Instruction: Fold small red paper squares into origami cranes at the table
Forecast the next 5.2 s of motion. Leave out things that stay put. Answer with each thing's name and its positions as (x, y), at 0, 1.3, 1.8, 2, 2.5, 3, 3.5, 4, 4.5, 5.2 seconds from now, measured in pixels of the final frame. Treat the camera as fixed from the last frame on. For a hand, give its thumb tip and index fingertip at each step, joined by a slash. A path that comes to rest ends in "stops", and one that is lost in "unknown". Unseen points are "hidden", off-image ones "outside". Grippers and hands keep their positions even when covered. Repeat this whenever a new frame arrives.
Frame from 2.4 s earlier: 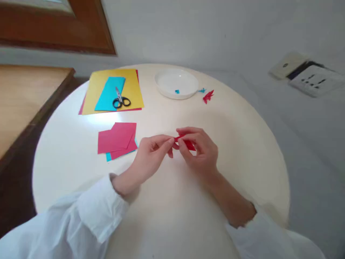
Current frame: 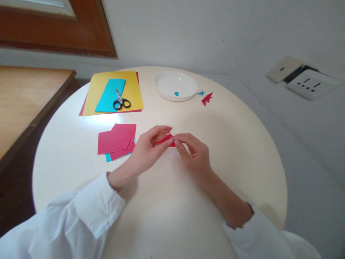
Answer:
left hand: (176, 140)/(172, 131) (172, 139)/(168, 141) (169, 139)/(166, 142) (170, 140)/(167, 144) (171, 141)/(166, 144) (171, 141)/(164, 144) (171, 140)/(163, 144) stops

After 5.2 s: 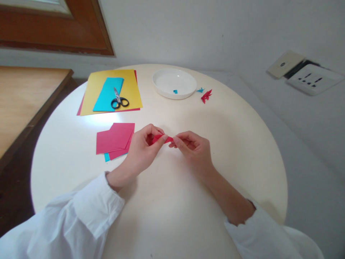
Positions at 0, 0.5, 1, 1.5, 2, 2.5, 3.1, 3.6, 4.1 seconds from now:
partly folded red paper crane: (163, 139) (164, 138) (163, 139) (163, 139) (163, 139) (160, 141) (161, 141) (169, 137) (171, 137)
left hand: (169, 137)/(161, 141) (167, 135)/(162, 139) (168, 136)/(161, 140) (168, 136)/(161, 140) (167, 136)/(160, 135) (169, 140)/(163, 138) (168, 141)/(163, 138) (169, 142)/(165, 133) (170, 138)/(165, 136)
right hand: (173, 138)/(174, 142) (176, 136)/(175, 141) (173, 139)/(174, 142) (173, 139)/(174, 143) (173, 139)/(174, 143) (169, 141)/(170, 146) (167, 143)/(170, 145) (174, 137)/(175, 140) (172, 138)/(173, 141)

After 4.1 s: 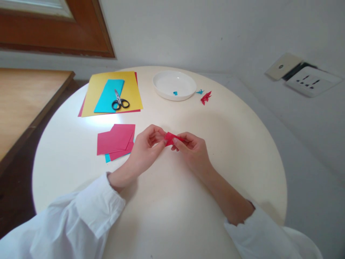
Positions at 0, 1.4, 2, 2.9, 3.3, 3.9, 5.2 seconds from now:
left hand: (170, 140)/(166, 138) (167, 140)/(168, 140) (168, 143)/(172, 142) (165, 143)/(169, 138) (163, 142)/(169, 141) (171, 140)/(168, 141) (169, 138)/(170, 138)
right hand: (172, 139)/(173, 142) (174, 138)/(174, 140) (177, 137)/(173, 138) (173, 138)/(170, 138) (174, 138)/(171, 136) (174, 137)/(176, 135) (174, 142)/(175, 137)

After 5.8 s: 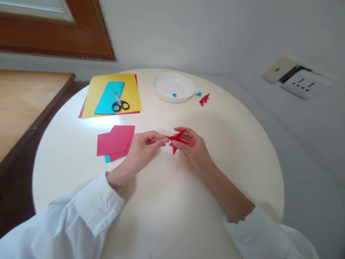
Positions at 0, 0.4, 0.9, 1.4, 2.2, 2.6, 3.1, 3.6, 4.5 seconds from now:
partly folded red paper crane: (177, 139) (178, 138) (178, 138) (177, 142) (175, 144) (175, 144) (177, 144) (177, 144) (178, 147)
left hand: (171, 140)/(168, 143) (170, 137)/(169, 143) (167, 134)/(166, 137) (173, 139)/(168, 140) (172, 140)/(168, 141) (170, 139)/(168, 141) (170, 141)/(169, 143) (170, 141)/(169, 143) (169, 144)/(168, 149)
right hand: (171, 141)/(175, 131) (173, 139)/(177, 132) (173, 139)/(176, 132) (171, 143)/(175, 135) (170, 142)/(174, 143) (170, 140)/(174, 143) (172, 142)/(175, 144) (174, 142)/(176, 144) (174, 147)/(176, 149)

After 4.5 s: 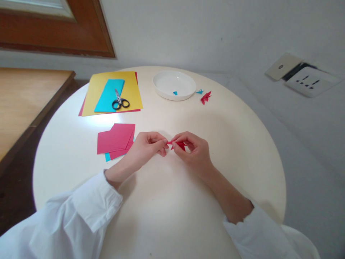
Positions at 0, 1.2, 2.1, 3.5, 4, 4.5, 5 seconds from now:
left hand: (169, 142)/(168, 147) (173, 140)/(169, 149) (171, 141)/(169, 151) (169, 135)/(166, 148) (171, 139)/(166, 146) (170, 139)/(166, 146) (169, 137)/(166, 144)

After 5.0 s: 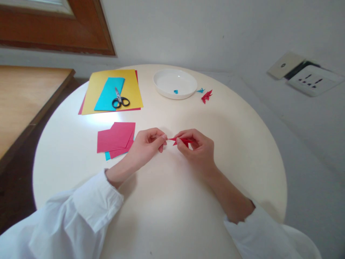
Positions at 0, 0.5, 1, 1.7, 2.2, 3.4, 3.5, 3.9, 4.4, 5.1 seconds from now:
partly folded red paper crane: (181, 141) (180, 143) (180, 143) (180, 142) (180, 142) (178, 143) (178, 142) (175, 139) (173, 135) (172, 136)
left hand: (170, 136)/(167, 144) (173, 141)/(173, 147) (175, 142)/(174, 147) (173, 141)/(174, 148) (174, 142)/(174, 147) (174, 143)/(174, 149) (174, 142)/(173, 149) (172, 141)/(169, 148) (174, 138)/(172, 144) (172, 138)/(169, 145)
right hand: (178, 140)/(178, 142) (176, 142)/(177, 145) (175, 142)/(177, 146) (175, 142)/(176, 145) (175, 141)/(176, 145) (173, 142)/(174, 145) (174, 142)/(174, 145) (174, 140)/(173, 144) (174, 137)/(173, 138) (173, 138)/(171, 139)

